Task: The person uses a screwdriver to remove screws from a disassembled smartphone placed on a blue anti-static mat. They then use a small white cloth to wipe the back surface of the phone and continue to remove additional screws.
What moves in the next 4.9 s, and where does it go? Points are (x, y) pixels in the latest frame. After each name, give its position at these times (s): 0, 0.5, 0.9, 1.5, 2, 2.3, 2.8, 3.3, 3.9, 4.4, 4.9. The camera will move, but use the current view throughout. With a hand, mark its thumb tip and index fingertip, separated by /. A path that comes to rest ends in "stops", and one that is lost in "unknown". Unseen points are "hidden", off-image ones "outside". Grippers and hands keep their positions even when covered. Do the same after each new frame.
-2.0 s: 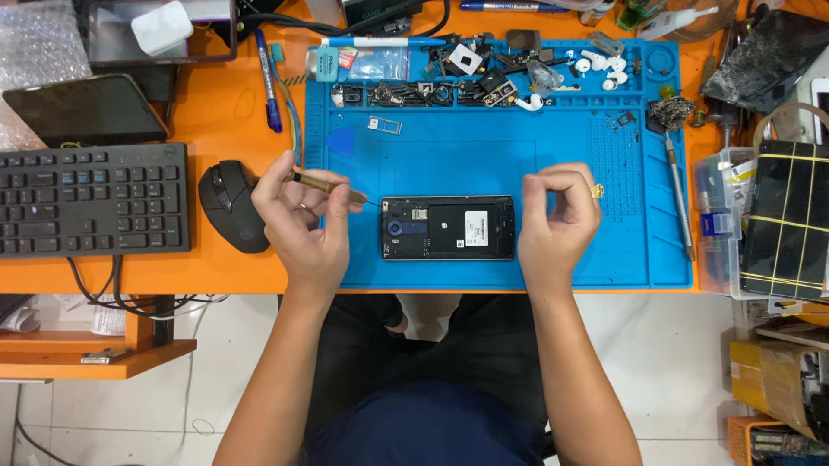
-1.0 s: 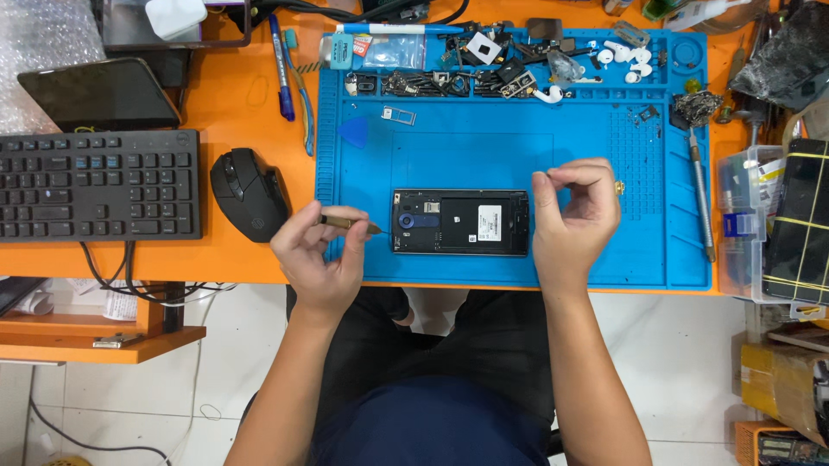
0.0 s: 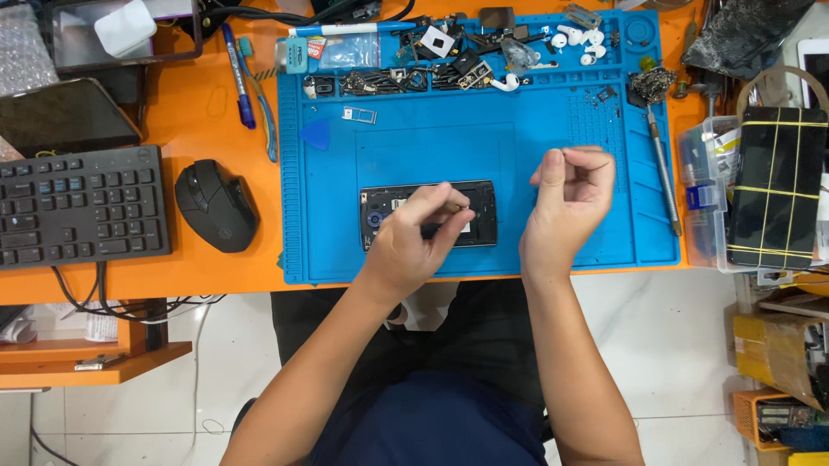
small brass-coloured precision screwdriver: (447, 211) (468, 211) hidden hidden hidden hidden (373, 197) (279, 227) (316, 295) (321, 297) (338, 320)
left hand: (473, 209)/(452, 185) (482, 211)/(476, 189) (509, 209)/(527, 202) (515, 213)/(527, 206) (518, 223)/(527, 207) (512, 224)/(524, 210) (392, 195)/(357, 160) (291, 224)/(230, 196) (316, 294)/(273, 267) (324, 297)/(280, 270) (347, 324)/(299, 307)
right hand: (555, 149)/(564, 159) (550, 147)/(557, 159) (541, 149)/(549, 157) (526, 150)/(542, 163) (518, 151)/(533, 160) (529, 150)/(526, 153) (509, 152)/(493, 171) (417, 227)/(418, 236) (378, 308)/(385, 311) (379, 309)/(386, 312) (387, 305)/(393, 308)

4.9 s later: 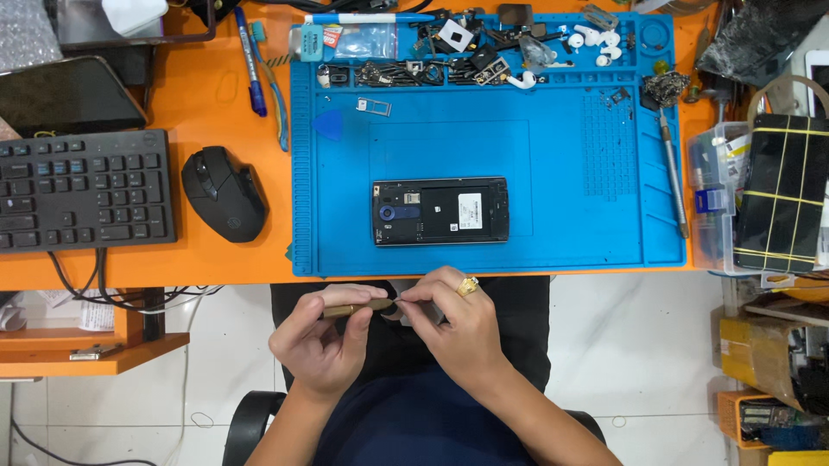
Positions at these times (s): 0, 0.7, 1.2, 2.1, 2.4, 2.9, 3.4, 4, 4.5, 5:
small brass-coloured precision screwdriver: (355, 308) (339, 281) hidden hidden hidden hidden hidden (331, 158) (337, 160) (364, 175)
left hand: (362, 312)/(318, 294) (349, 282)/(306, 265) (493, 226)/(492, 196) (527, 236)/(544, 216) (524, 234)/(544, 224) (523, 237)/(546, 231) (505, 232)/(531, 209) (342, 157)/(298, 119) (351, 162)/(315, 122) (375, 177)/(369, 143)
right hand: (399, 295)/(407, 298) (491, 225)/(482, 210) (495, 205)/(493, 184) (497, 204)/(494, 189) (494, 202)/(493, 189) (492, 202)/(493, 190) (494, 209)/(489, 192) (410, 247)/(409, 190) (409, 243)/(410, 198) (408, 242)/(410, 199)

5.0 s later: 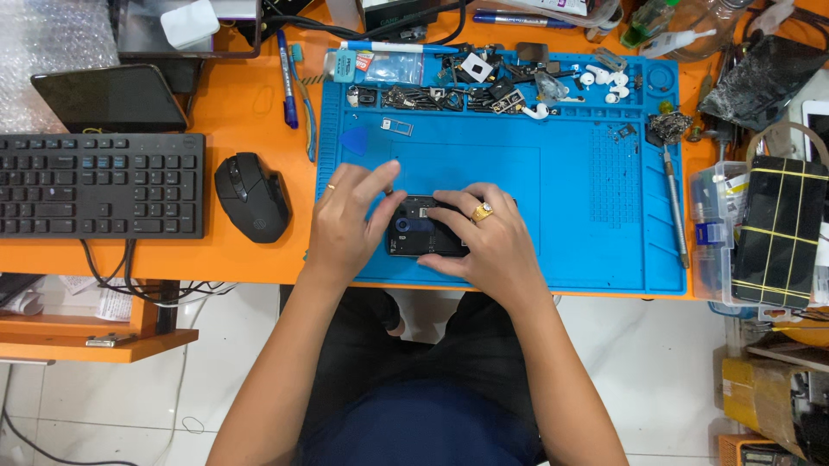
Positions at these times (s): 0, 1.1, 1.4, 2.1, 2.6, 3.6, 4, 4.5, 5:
small brass-coloured precision screwdriver: (389, 189) (370, 173) (360, 145) (334, 152) (352, 141) (373, 170) (381, 176) (393, 171) (393, 174)
left hand: (398, 192)/(396, 160) (382, 183)/(366, 140) (372, 154)/(357, 129) (352, 147)/(342, 147) (376, 139)/(364, 138) (388, 179)/(368, 142) (395, 183)/(382, 144) (399, 185)/(407, 143) (399, 188)/(403, 147)
right hand: (422, 255)/(428, 214) (422, 255)/(428, 216) (426, 188)/(423, 168) (404, 138)/(407, 141) (418, 355)/(408, 347) (439, 253)/(452, 206) stops

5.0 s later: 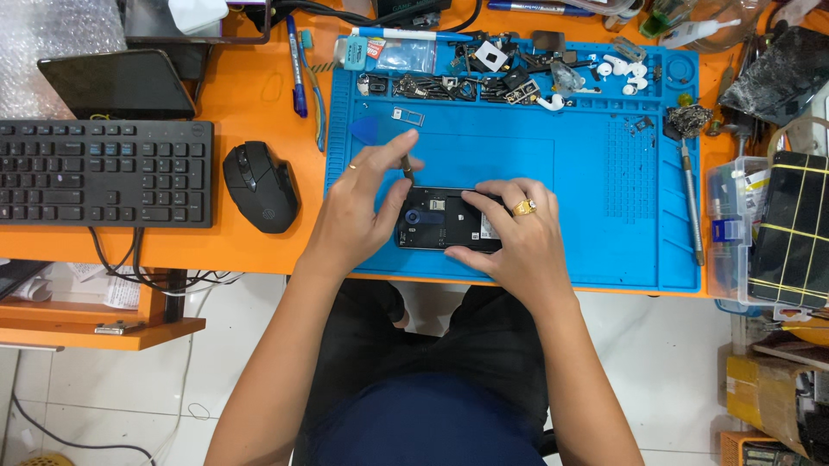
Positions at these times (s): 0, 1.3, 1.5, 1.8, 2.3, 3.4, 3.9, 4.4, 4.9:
small brass-coloured precision screwdriver: (407, 163) (404, 138) (429, 165) (431, 166) (430, 170) (448, 172) (422, 148) (401, 100) (383, 181)
left hand: (412, 178)/(418, 136) (421, 153)/(398, 99) (443, 179)/(432, 133) (442, 180)/(436, 136) (441, 186)/(436, 147) (448, 188)/(466, 147) (430, 158)/(418, 108) (410, 115)/(404, 97) (391, 183)/(360, 138)

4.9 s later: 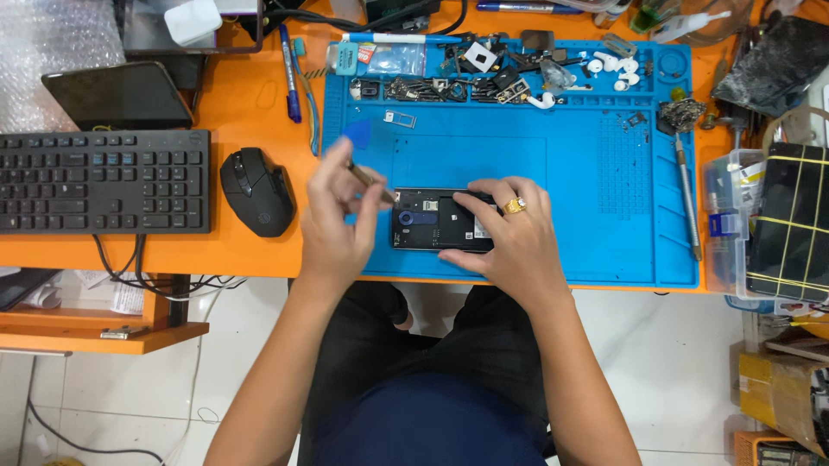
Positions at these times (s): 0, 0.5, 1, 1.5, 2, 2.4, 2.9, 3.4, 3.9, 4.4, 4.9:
small brass-coloured precision screwdriver: (370, 183) (370, 223) (390, 232) (386, 230) (382, 229) (379, 227) (359, 145) (348, 126) (387, 184) (413, 199) (406, 194)
left hand: (379, 184)/(346, 140) (375, 226)/(356, 197) (393, 236)/(396, 213) (391, 235)/(386, 207) (389, 234)/(388, 205) (392, 240)/(381, 204) (379, 151)/(372, 136) (368, 131)/(358, 111) (396, 196)/(376, 154) (412, 204)/(426, 175) (412, 197)/(414, 168)

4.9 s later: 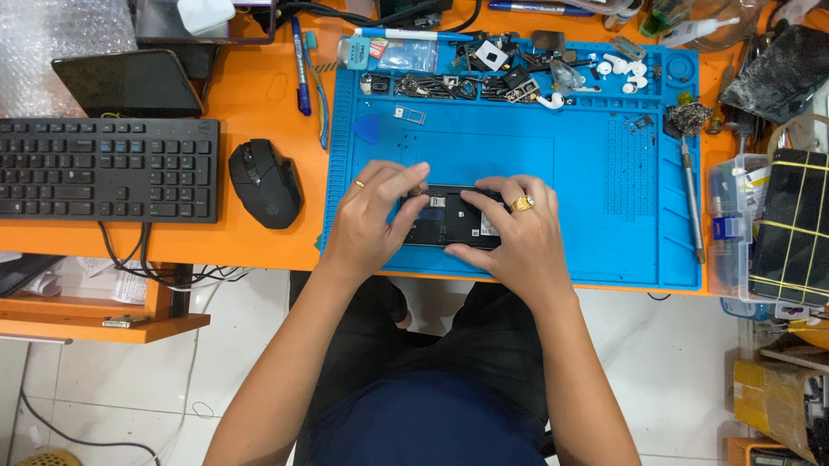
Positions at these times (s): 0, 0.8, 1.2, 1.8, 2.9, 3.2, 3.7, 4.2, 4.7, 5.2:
small brass-coloured precision screwdriver: (418, 189) (418, 186) (375, 131) (358, 103) (437, 202) (438, 201) (442, 201) (445, 200) (442, 203) (394, 162)
left hand: (423, 193)/(428, 163) (420, 196)/(426, 158) (394, 142)/(376, 98) (376, 109)/(369, 104) (442, 212)/(440, 178) (448, 219)/(467, 193) (452, 215)/(456, 191) (451, 206)/(468, 173) (447, 216)/(462, 174) (412, 175)/(380, 118)

